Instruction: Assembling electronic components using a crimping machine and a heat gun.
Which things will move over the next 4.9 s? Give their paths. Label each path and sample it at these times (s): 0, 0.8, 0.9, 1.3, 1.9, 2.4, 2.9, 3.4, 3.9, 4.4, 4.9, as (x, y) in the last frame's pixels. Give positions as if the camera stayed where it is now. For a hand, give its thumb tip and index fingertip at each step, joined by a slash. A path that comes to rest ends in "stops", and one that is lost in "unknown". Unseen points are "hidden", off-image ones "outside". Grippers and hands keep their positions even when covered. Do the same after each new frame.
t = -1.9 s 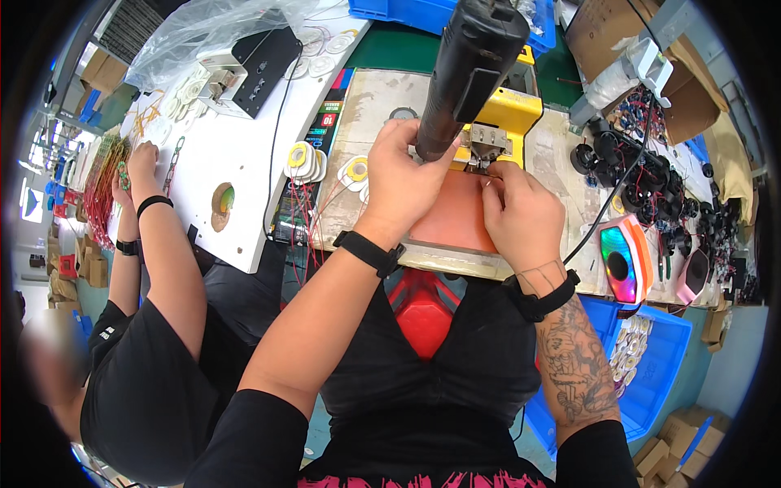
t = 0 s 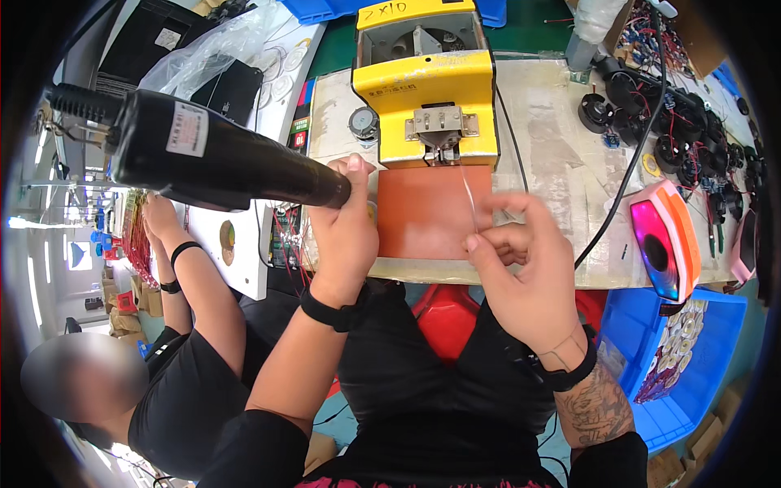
black electric screwdriver: (220, 159) (319, 97) (338, 93) (336, 83) (482, 95) (247, 106) (287, 94) (323, 91) (349, 90) (379, 90) (392, 78)
orange square block: (433, 212) (433, 212) (433, 212) (441, 211) (547, 176) (562, 157) stops
thin metal hex key: (470, 201) (467, 187) (468, 189) (502, 189) (488, 196) (478, 201) (468, 188) (468, 188) (465, 188) (459, 195) (466, 190)
left hand: (359, 157)/(368, 179) (384, 153)/(395, 166) (389, 153)/(398, 166) (374, 163)/(377, 166) (524, 202)/(529, 204) (351, 148)/(361, 180) (350, 152)/(354, 180) (374, 155)/(380, 183) (399, 158)/(405, 178) (424, 173)/(423, 187) (438, 161)/(442, 171)
right hand: (477, 239)/(478, 234) (482, 223)/(480, 231) (481, 221)/(479, 229) (510, 214)/(512, 218) (587, 152)/(581, 154) (484, 232)/(485, 238) (469, 213)/(470, 222) (471, 215)/(470, 223) (468, 215)/(468, 223) (465, 223)/(471, 205) (473, 219)/(468, 219)

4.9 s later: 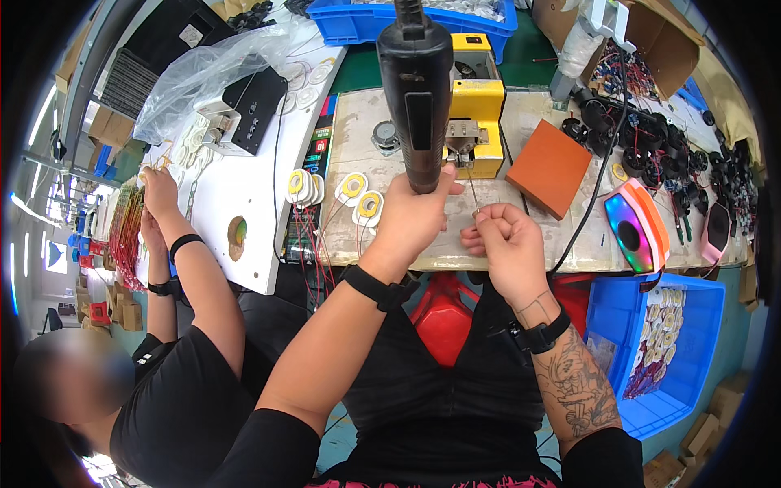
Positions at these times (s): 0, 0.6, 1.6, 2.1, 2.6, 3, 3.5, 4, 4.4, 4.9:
black electric screwdriver: (419, 98) (422, 97) (433, 90) (431, 90) (427, 89) (418, 100) (368, 84) (412, 95) (408, 105) (396, 107)
thin metal hex key: (473, 193) (472, 196) (470, 206) (466, 209) (474, 210) (470, 213) (484, 163) (481, 168) (482, 174) (483, 186)
metal screw feeder rail: (461, 157) (461, 157) (461, 157) (461, 157) (461, 157) (461, 157) (458, 158) (462, 168) (464, 175) (463, 178)
left hand: (453, 167)/(452, 178) (457, 167)/(459, 177) (468, 176)/(469, 178) (468, 178)/(470, 179) (467, 176)/(466, 181) (469, 183)/(469, 192) (436, 154)/(440, 173) (447, 163)/(445, 183) (449, 176)/(445, 194) (444, 185)/(441, 196)
right hand: (479, 216)/(474, 218) (475, 216)/(471, 219) (460, 223)/(459, 241) (464, 224)/(474, 229) (472, 228)/(482, 236) (465, 241)/(472, 250) (485, 197)/(488, 201) (483, 195)/(484, 199) (483, 211)/(487, 215) (483, 220)/(484, 226)

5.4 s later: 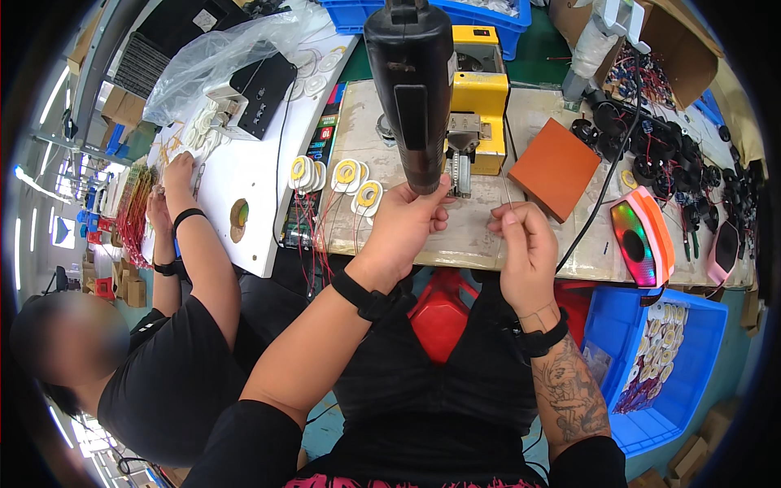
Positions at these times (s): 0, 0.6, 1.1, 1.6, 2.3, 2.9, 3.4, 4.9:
black electric screwdriver: (412, 93) (389, 96) (386, 79) (502, 55) (328, 65) (304, 92) (267, 113) (467, 83)
thin metal hex key: (508, 195) (527, 205) hidden hidden hidden hidden hidden hidden
left hand: (446, 179)/(445, 186) (441, 180)/(440, 187) (413, 157)/(418, 168) (437, 160)/(430, 139) (377, 80)/(361, 101) (364, 109)/(353, 130) (355, 150)/(344, 172) (442, 177)/(432, 170)
right hand: (505, 216)/(502, 227) (520, 232)/(525, 248) (547, 228)/(556, 251) (508, 195)/(536, 203) (487, 23)/(497, 22) (501, 208)/(508, 195) (480, 211)/(484, 185) (549, 183)/(536, 193)

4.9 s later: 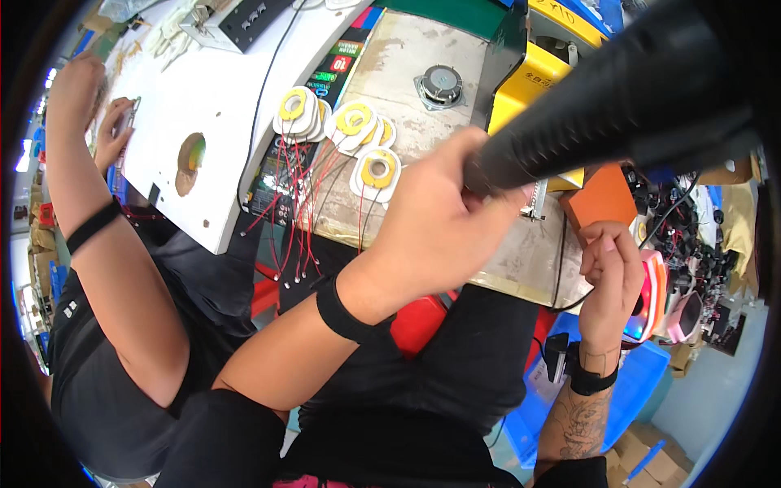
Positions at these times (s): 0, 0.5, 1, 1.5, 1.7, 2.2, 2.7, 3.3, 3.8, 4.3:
black electric screwdriver: (604, 104) (678, 333) (657, 374) (658, 405) (663, 406) (665, 410) (726, 261) (701, 69) (668, 63) (662, 80)
thin metal hex key: hidden hidden hidden hidden hidden hidden (471, 204) (464, 203) (461, 192) (496, 192)
left hand: (522, 191)/(506, 174) (535, 294)/(554, 244) (569, 272)/(569, 249) (558, 335)/(559, 322) (561, 351)/(562, 339) (559, 351)/(566, 336) (469, 241)/(473, 225) (449, 241)/(454, 225) (440, 225)/(443, 205) (463, 193)/(470, 173)
right hand: (610, 236)/(587, 234) (684, 140)/(619, 128) (637, 192)/(548, 176) (556, 230)/(559, 236) (551, 233)/(552, 240) (747, 276)/(642, 302) (754, 287)/(752, 221) unknown

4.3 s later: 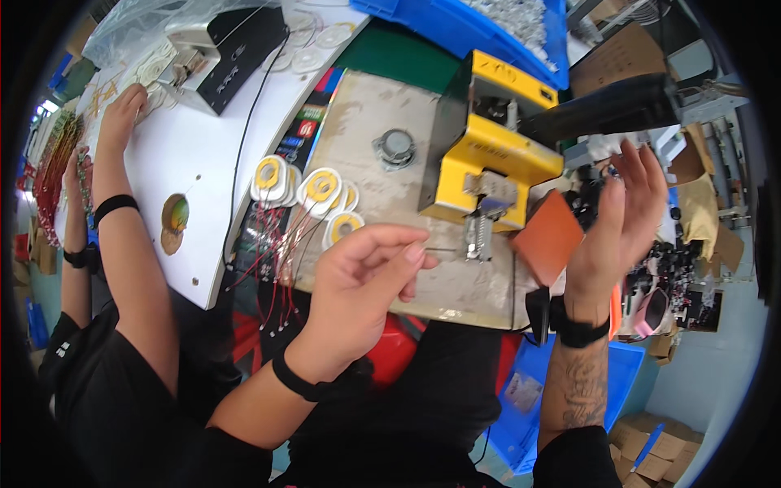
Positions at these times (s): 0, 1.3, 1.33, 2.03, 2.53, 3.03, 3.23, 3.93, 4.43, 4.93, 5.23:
thin metal hex key: (441, 250) (450, 280) (451, 278) (453, 238) (461, 245) (466, 249) (454, 247) (452, 256) (453, 255) (451, 258) (447, 261)
metal screw feeder rail: (478, 238) (478, 238) (478, 238) (473, 243) (475, 242) (476, 244) (469, 243) (469, 242) (468, 242) (467, 243) (458, 242)
left hand: (413, 255)/(418, 235) (446, 306)/(448, 293) (447, 302)/(450, 290) (444, 264)/(439, 260) (452, 264)/(457, 250) (452, 268)/(457, 256) (443, 267)/(450, 253) (444, 273)/(448, 256) (440, 270)/(441, 258) (438, 272)/(445, 262) (411, 266)/(411, 261)
right hand: (592, 179)/(629, 148) (438, 320)/(452, 316) (439, 318)/(453, 313) (460, 272)/(495, 275) (464, 264)/(492, 271) (457, 269)/(490, 272) (452, 274)/(486, 274) (471, 275)/(479, 261) (471, 278)/(480, 265) (473, 287)/(477, 268) (454, 289)/(461, 280)

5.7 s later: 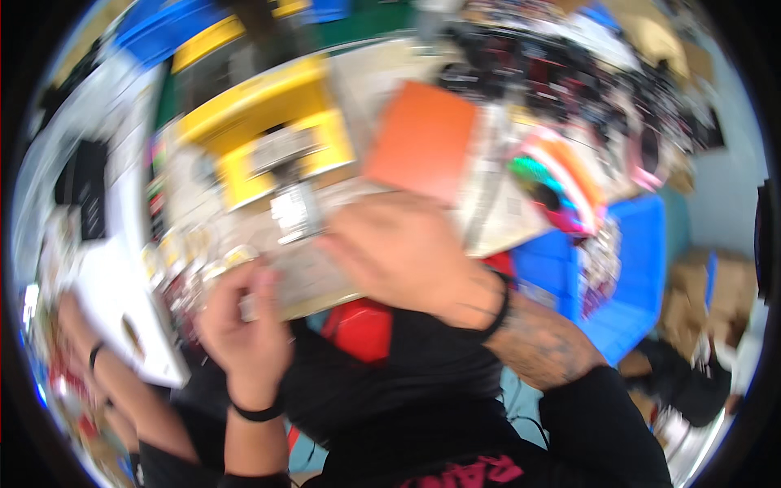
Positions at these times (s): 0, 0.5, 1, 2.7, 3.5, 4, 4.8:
thin metal hex key: (293, 252) (288, 264) (281, 217) hidden hidden hidden (296, 237)
metal screw feeder rail: (295, 211) (295, 211) (296, 211) (323, 197) (324, 194) (322, 196) (302, 209)
left hand: (270, 275)/(267, 267) (296, 289)/(296, 266) (284, 236)/(278, 225) (302, 227)/(297, 226) (305, 226)/(303, 224) (303, 223)/(304, 224) (286, 214)/(297, 228)
right hand: (334, 246)/(342, 236) (359, 269)/(363, 257) (322, 237)/(345, 199) (357, 230)/(383, 210) (362, 228)/(382, 209) (360, 228)/(379, 210) (333, 238)/(354, 219)

